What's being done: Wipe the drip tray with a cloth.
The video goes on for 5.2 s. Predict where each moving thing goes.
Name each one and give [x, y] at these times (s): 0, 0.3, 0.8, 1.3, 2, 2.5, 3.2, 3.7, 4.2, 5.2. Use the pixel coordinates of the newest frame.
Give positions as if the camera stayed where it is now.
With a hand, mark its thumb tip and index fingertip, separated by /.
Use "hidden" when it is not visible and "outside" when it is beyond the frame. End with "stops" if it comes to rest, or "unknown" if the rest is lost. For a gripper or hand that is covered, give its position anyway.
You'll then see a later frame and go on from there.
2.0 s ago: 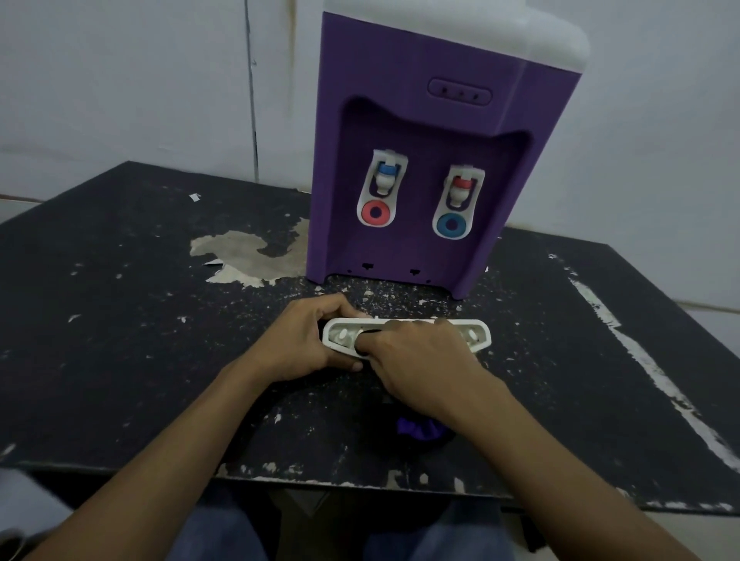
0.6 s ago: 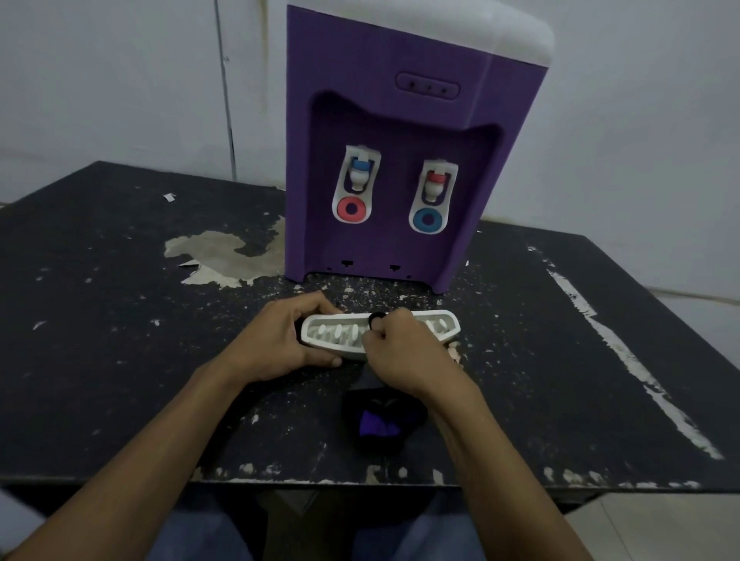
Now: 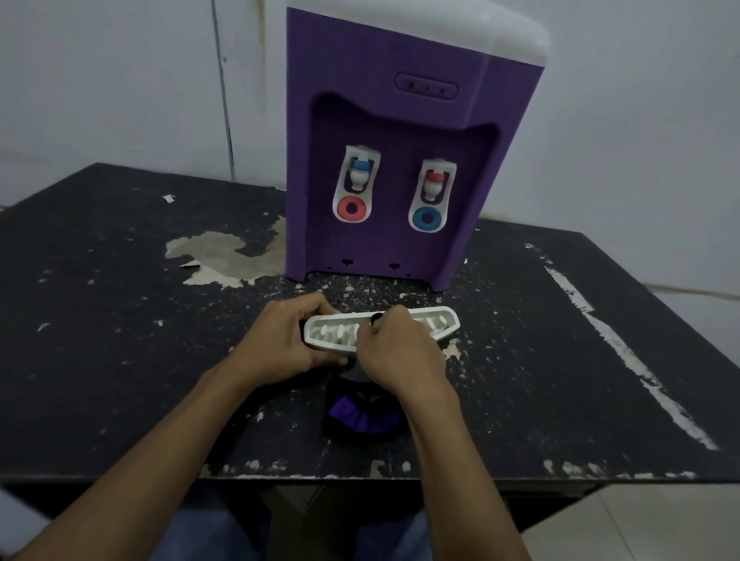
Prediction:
black and purple cloth: [364, 405] [366, 407] [369, 411] [410, 417] [462, 393] [435, 413] [436, 404] [467, 394] [468, 400] [481, 398]
left hand: [351, 364]/[340, 328] [349, 365]/[339, 329] [363, 365]/[355, 318] [369, 355]/[373, 304] [368, 353]/[378, 307] [370, 353]/[375, 309] [372, 352]/[373, 309] [372, 354]/[377, 307] [408, 357]/[410, 297] [415, 355]/[414, 307]
right hand: [367, 315]/[377, 330] [372, 336]/[383, 359] [378, 344]/[379, 364] [423, 352]/[409, 358] [397, 326]/[391, 320] [403, 345]/[384, 339] [392, 350]/[406, 363] [469, 333]/[452, 307] [472, 341]/[457, 316] [422, 347]/[421, 341]

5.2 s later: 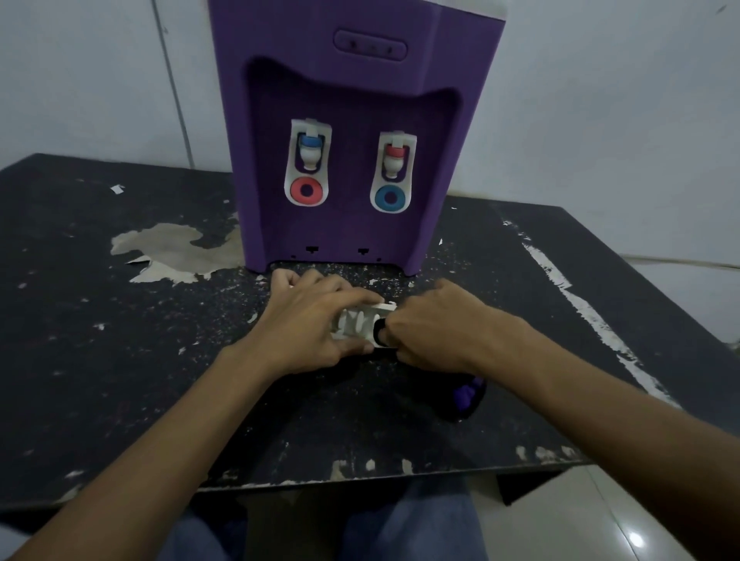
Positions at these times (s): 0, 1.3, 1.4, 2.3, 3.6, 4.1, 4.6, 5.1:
black and purple cloth: [451, 387] [441, 404] [445, 398] [453, 392] [458, 411] [453, 402] [496, 375] [482, 374]
right hand: [387, 337]/[388, 331] [404, 346]/[389, 350] [426, 333]/[406, 334] [414, 332]/[395, 304] [434, 354]/[413, 357] [427, 335]/[410, 306] [436, 322]/[430, 323] [453, 333]/[420, 346]

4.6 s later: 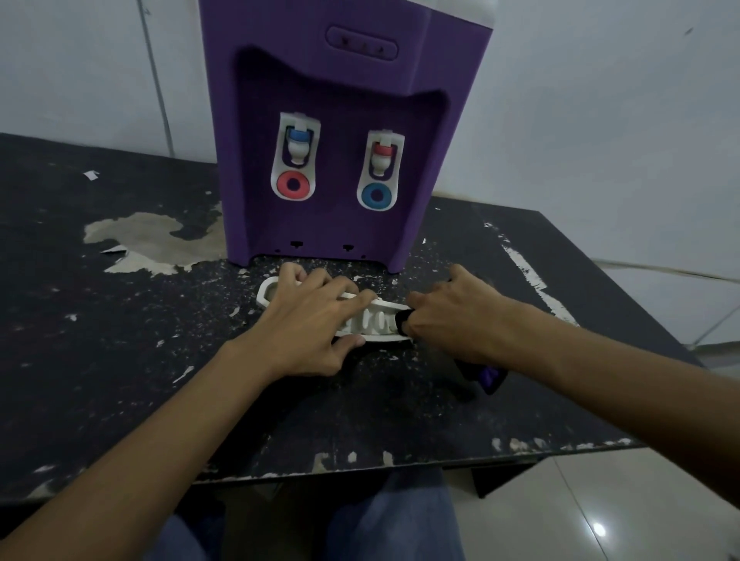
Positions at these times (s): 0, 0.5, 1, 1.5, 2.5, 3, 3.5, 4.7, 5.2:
black and purple cloth: [474, 370] [461, 370] [458, 376] [441, 380] [436, 384] [431, 380] [424, 371] [429, 373] [437, 370]
left hand: [364, 338]/[365, 296] [367, 334]/[371, 288] [365, 341]/[369, 296] [369, 336]/[362, 287] [365, 323]/[355, 273] [366, 327]/[354, 274] [365, 329]/[355, 278] [365, 337]/[358, 291] [365, 339]/[358, 293]
right hand: [419, 319]/[412, 320] [434, 330]/[402, 342] [459, 326]/[442, 302] [421, 325]/[420, 341] [411, 309]/[415, 305] [412, 313]/[401, 302] [418, 301]/[412, 294] [412, 319]/[401, 312] [412, 324]/[398, 309]

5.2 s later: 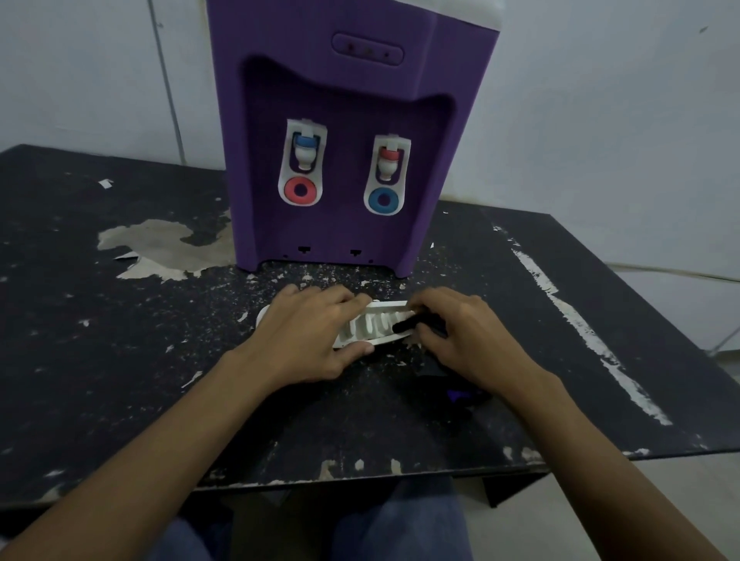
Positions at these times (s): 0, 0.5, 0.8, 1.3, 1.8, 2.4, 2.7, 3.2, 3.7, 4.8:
black and purple cloth: [446, 376] [436, 385] [439, 385] [430, 381] [411, 344] [413, 341] [412, 347] [415, 346] [418, 341] [404, 356]
right hand: [420, 329]/[406, 314] [413, 336]/[413, 315] [407, 333]/[402, 311] [407, 336]/[403, 318] [404, 341]/[412, 321] [419, 336]/[408, 312] [412, 338]/[397, 326] [405, 333]/[391, 331] [404, 333]/[392, 329] [405, 345]/[386, 344]

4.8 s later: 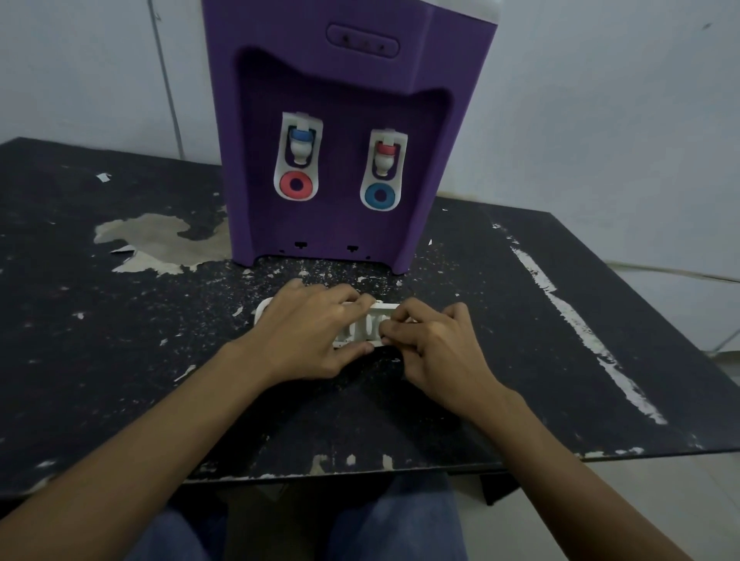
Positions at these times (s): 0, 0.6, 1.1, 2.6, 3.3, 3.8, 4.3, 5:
black and purple cloth: [399, 352] [403, 342] [392, 342] [374, 341] [375, 346] [385, 342] [391, 343] [354, 344]
left hand: [373, 344]/[367, 299] [321, 353]/[313, 267] [314, 350]/[315, 306] [322, 352]/[322, 308] [325, 355]/[325, 309] [324, 356]/[323, 311] [327, 355]/[327, 309] [328, 355]/[330, 311]
right hand: [400, 341]/[381, 340] [395, 338]/[385, 332] [396, 341]/[378, 338] [387, 341]/[366, 333] [366, 349]/[354, 345] [394, 341]/[379, 338] [378, 337]/[367, 326] [339, 336]/[333, 327]

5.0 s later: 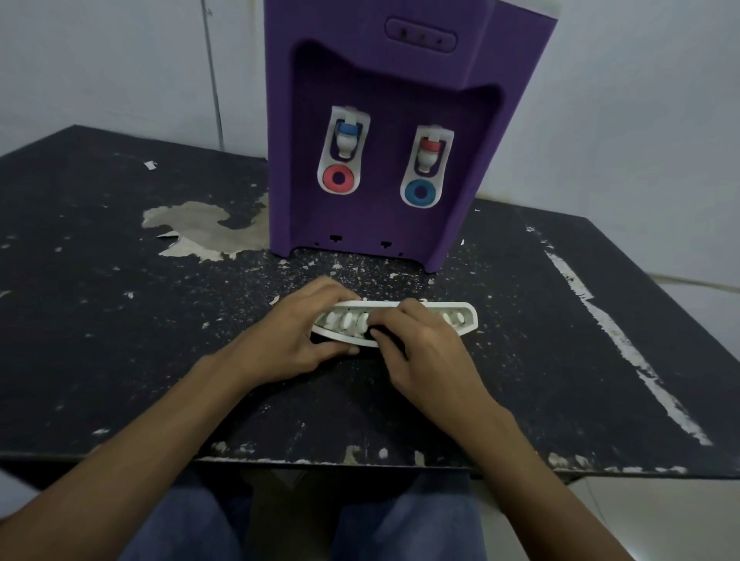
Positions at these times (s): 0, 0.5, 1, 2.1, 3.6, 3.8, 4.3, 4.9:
black and purple cloth: [388, 339] [388, 341] [395, 341] [385, 338] [376, 336] [371, 336] [370, 342] [372, 382]
right hand: [374, 330]/[369, 321] [389, 341]/[379, 333] [403, 341]/[388, 337] [370, 332]/[364, 321] [362, 336]/[356, 331] [354, 337]/[348, 332] [356, 335]/[347, 329] [347, 325]/[339, 308]

